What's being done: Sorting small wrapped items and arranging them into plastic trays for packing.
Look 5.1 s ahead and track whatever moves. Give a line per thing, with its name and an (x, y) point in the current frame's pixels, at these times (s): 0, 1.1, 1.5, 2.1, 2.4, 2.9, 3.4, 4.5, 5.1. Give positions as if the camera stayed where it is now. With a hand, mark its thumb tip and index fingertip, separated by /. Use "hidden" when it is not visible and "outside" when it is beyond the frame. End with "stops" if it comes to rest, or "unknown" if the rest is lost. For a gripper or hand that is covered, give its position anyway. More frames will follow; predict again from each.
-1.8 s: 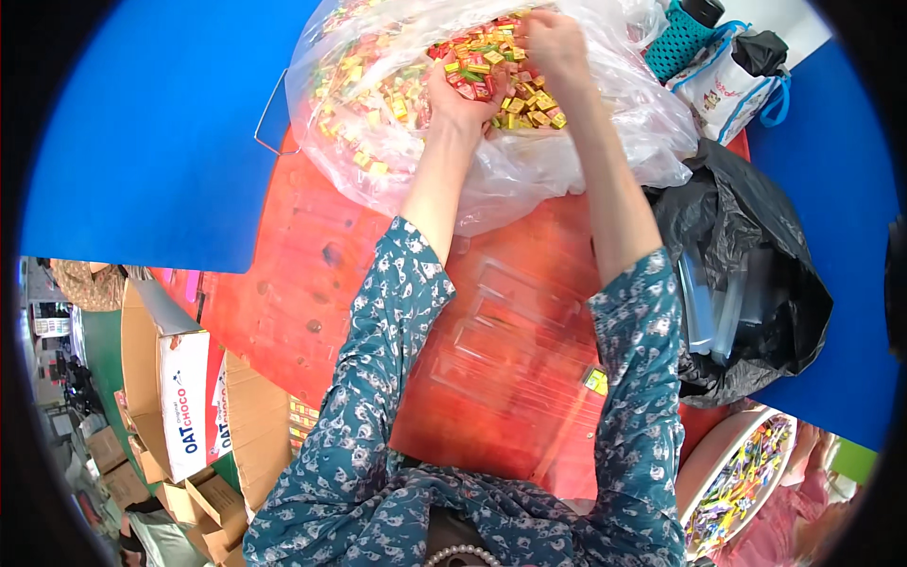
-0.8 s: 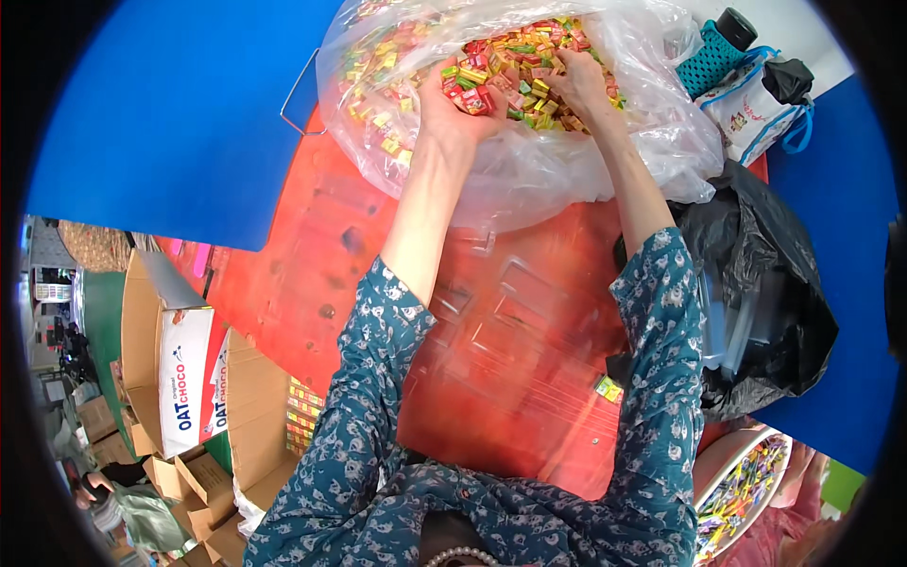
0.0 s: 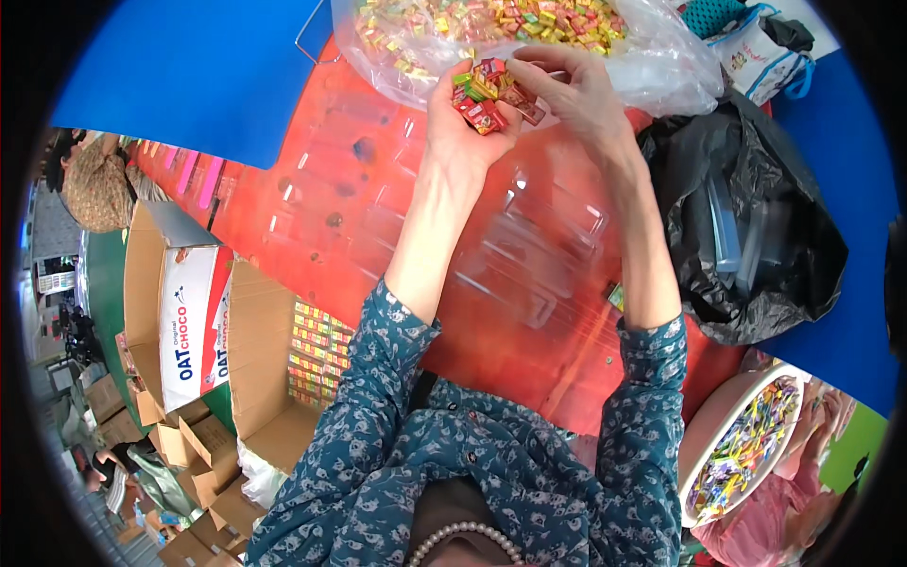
handful of wrapped candies: (486, 95) (460, 226) (472, 233) (475, 237) (481, 234) stops
left hand: (460, 58)/(490, 62) (437, 181)/(472, 189) (459, 182)/(486, 194) (460, 191)/(495, 202) (465, 189)/(502, 199) stops
right hand: (514, 65)/(512, 66) (550, 187)/(552, 178) (502, 218)/(506, 191) (576, 196)/(580, 192) (569, 195)/(571, 189) (557, 196)/(567, 190) (568, 194)/(568, 187) (598, 205)/(597, 197) (586, 198)/(586, 189)

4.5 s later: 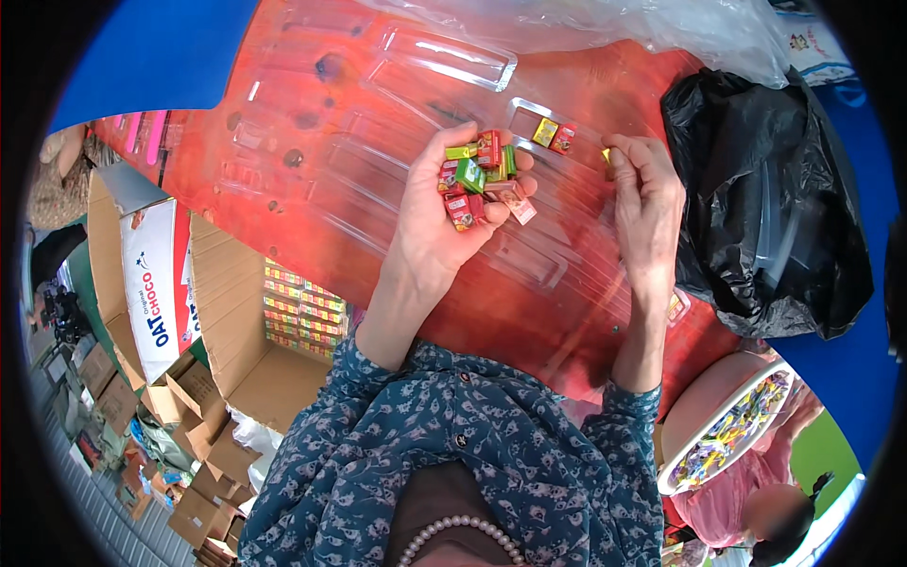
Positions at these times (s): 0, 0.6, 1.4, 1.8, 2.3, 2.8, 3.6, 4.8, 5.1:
handful of wrapped candies: (478, 177) (480, 177) (483, 176) (487, 176) (486, 177) (485, 177) (497, 200) (472, 187) (472, 187)
red wrapped candy: (563, 139) (563, 139) (564, 143) (558, 154) (562, 150) (572, 156) hidden hidden (575, 169)
yellow wrapped candy: (607, 156) (590, 147) (588, 153) (586, 156) (584, 160) (589, 163) hidden hidden (587, 174)
yellow wrapped candy: (461, 152) (463, 151) (466, 150) (469, 149) (469, 150) (469, 152) (489, 161) (556, 163) (559, 163)
right hand: (618, 152)/(617, 143) (603, 144)/(603, 134) (569, 157)/(578, 133) (569, 152)/(575, 142) (563, 160)/(588, 128) (572, 160)/(588, 128) (519, 163)/(509, 137) (569, 164)/(573, 157) (608, 168)/(613, 161)

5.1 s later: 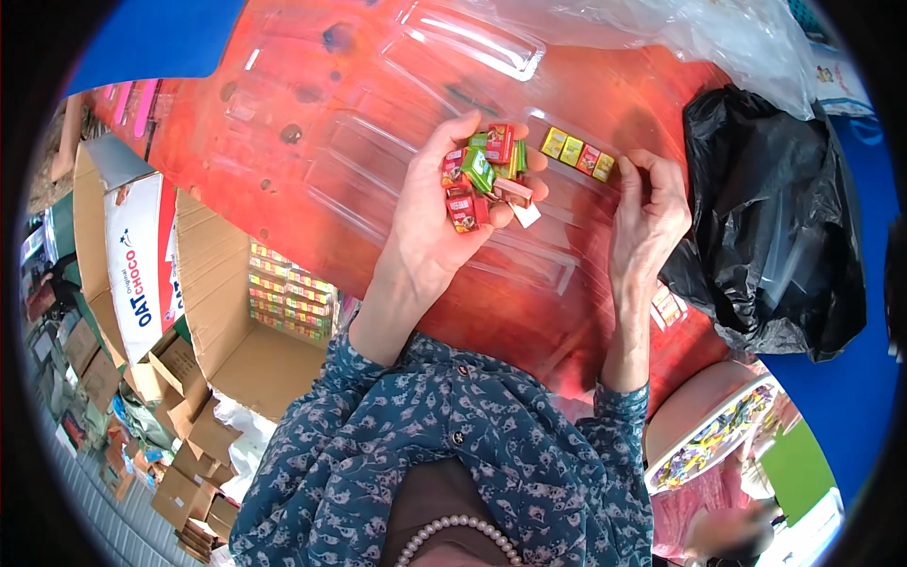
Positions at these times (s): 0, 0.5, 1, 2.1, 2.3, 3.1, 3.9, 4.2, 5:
handful of wrapped candies: (482, 176) (499, 177) (529, 221) (495, 183) (494, 183) (501, 212) (473, 182) stops
yellow wrapped candy: (604, 167) (610, 167) hidden hidden hidden hidden (580, 186) stops
yellow wrapped candy: (571, 150) (571, 150) (571, 150) (571, 150) (571, 150) (571, 150) (571, 150) (571, 150) (548, 177)
clear plastic tray: (581, 156) (587, 156) hidden hidden hidden hidden (565, 177) stops
left hand: (462, 110)/(521, 127) (481, 113)/(534, 130) (504, 157)/(545, 184) (471, 127)/(526, 137) (466, 127)/(519, 134) (467, 137)/(518, 144) (454, 127)/(513, 139) (460, 129)/(517, 143) (455, 128)/(509, 139)
right hand: (626, 164)/(633, 159) (616, 174)/(625, 165) (609, 198)/(616, 183) (575, 196)/(573, 179) (562, 199)/(572, 171) (512, 184)/(505, 167) (591, 184)/(595, 174) (590, 186)/(596, 175) (554, 191)/(544, 157)

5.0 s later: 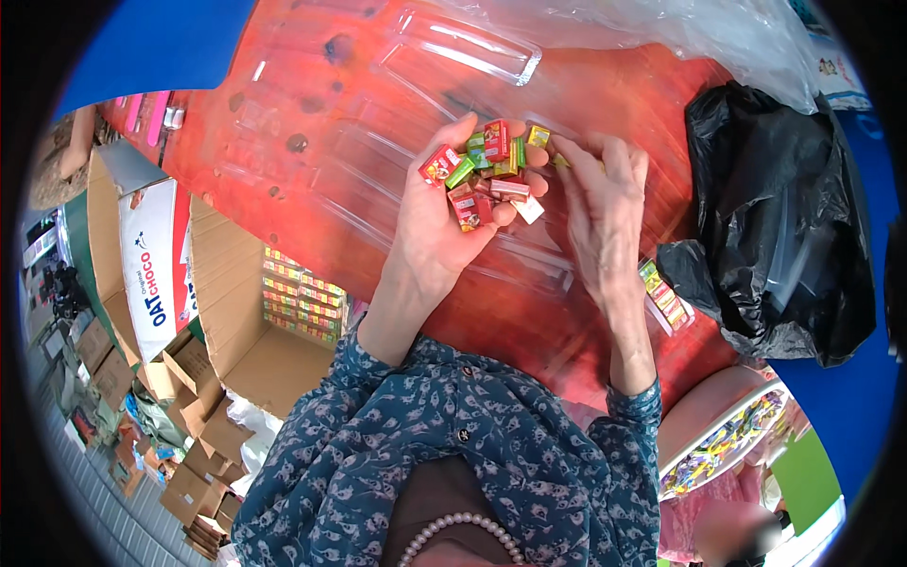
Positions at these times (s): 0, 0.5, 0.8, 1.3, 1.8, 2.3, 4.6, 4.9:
handful of wrapped candies: (482, 173) (497, 184) (499, 190) (478, 188) (481, 187) (500, 213) (400, 185) (408, 184)
left hand: (457, 115)/(517, 124) (482, 124)/(538, 143) (490, 127)/(540, 140) (460, 129)/(514, 136) (464, 124)/(522, 137) (497, 157)/(543, 168) (378, 134)/(423, 126) (386, 133)/(435, 127)
right hand: (568, 177)/(557, 142) (545, 154)/(538, 135) (531, 166)/(534, 134) (562, 208)/(571, 189) (561, 179)/(560, 157) (548, 201)/(538, 175) (562, 140)/(565, 133) (556, 142)/(554, 130)

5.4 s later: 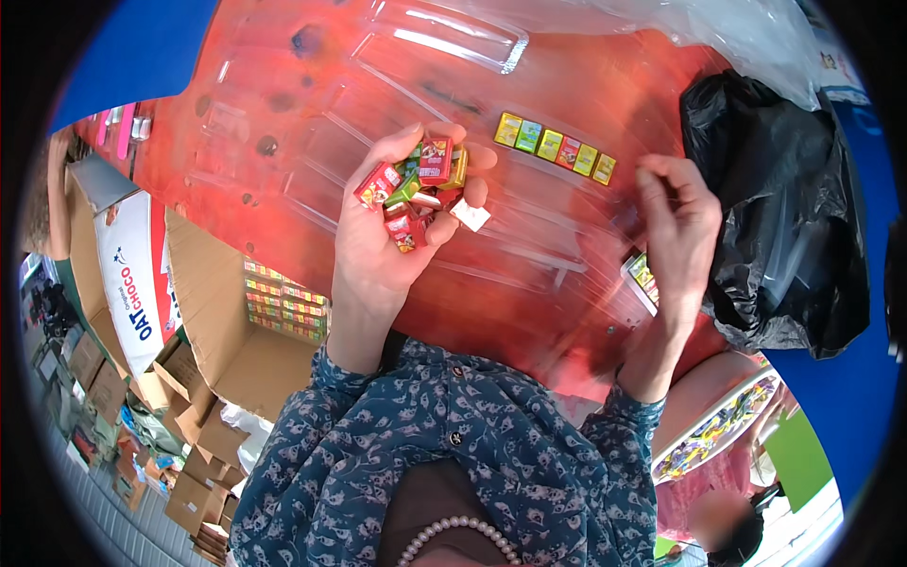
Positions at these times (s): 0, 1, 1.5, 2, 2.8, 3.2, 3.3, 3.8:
handful of wrapped candies: (417, 189) (431, 193) (442, 192) (460, 195) stops
green wrapped candy: hidden hidden hidden hidden (462, 195) (505, 212) (603, 174) (591, 164)
left hand: (394, 130)/(449, 128) (413, 135)/(468, 136) (424, 133)/(477, 136) (450, 134)/(500, 141) (461, 134)/(507, 142) (454, 140)/(504, 152) (454, 136)/(508, 149) (446, 134)/(495, 140)
right hand: (645, 172)/(644, 166) (612, 174)/(625, 159) (622, 170)/(626, 156) (644, 183)/(639, 148) (525, 222)/(534, 180) (541, 221)/(541, 190) (605, 194)/(611, 174) (610, 164)/(613, 149)

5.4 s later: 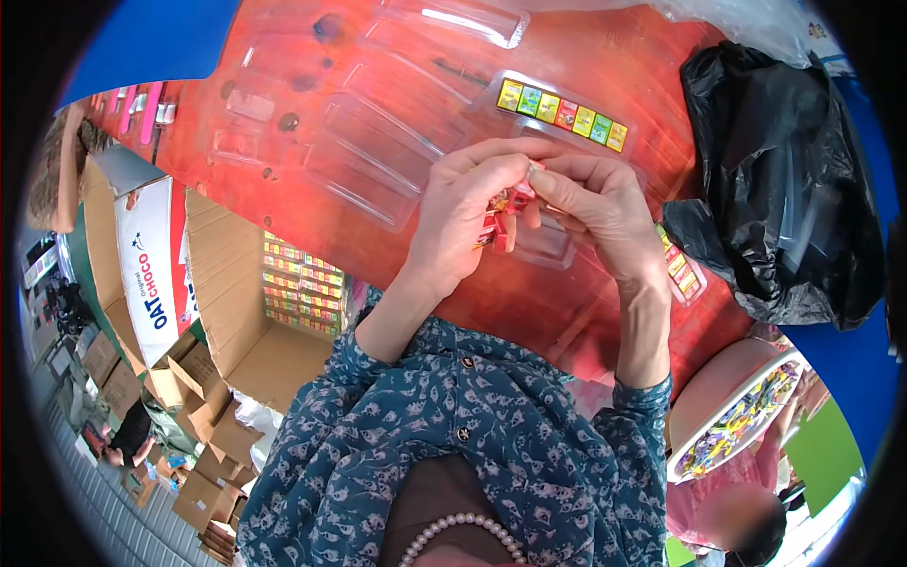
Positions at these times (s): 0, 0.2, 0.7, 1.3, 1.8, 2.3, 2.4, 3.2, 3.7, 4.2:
handful of wrapped candies: (503, 210) (501, 207) (507, 185) (499, 168) (511, 153) (527, 156) (531, 154) (514, 128) (511, 135) (522, 136)
red wrapped candy: hidden hidden hidden (553, 189) (587, 173) (588, 163) (588, 162) (568, 168) (581, 177) (555, 174)
yellow wrapped candy: hidden (533, 167) (535, 175) (546, 176) (555, 170) (547, 166) (546, 165) (536, 160) (535, 165) (541, 171)
pinkish-red wrapped candy: hidden hidden (558, 202) hidden hidden (612, 186) (612, 185) hidden hidden hidden
left hand: (508, 152)/(540, 148) (518, 155)/(546, 149) (509, 150)/(534, 145) (537, 178)/(540, 169) (550, 156)/(547, 147) (538, 157)/(545, 143) (539, 154)/(548, 142) (519, 159)/(523, 149) (518, 169)/(533, 149) (531, 171)/(535, 155)
right hand: (538, 170)/(525, 178) (552, 179)/(538, 181) (525, 193)/(517, 182) (554, 199)/(541, 186) (580, 185)/(569, 177) (591, 176)/(603, 166) (591, 174)/(605, 166) (579, 179)/(588, 181) (586, 185)/(598, 183) (557, 194)/(572, 189)

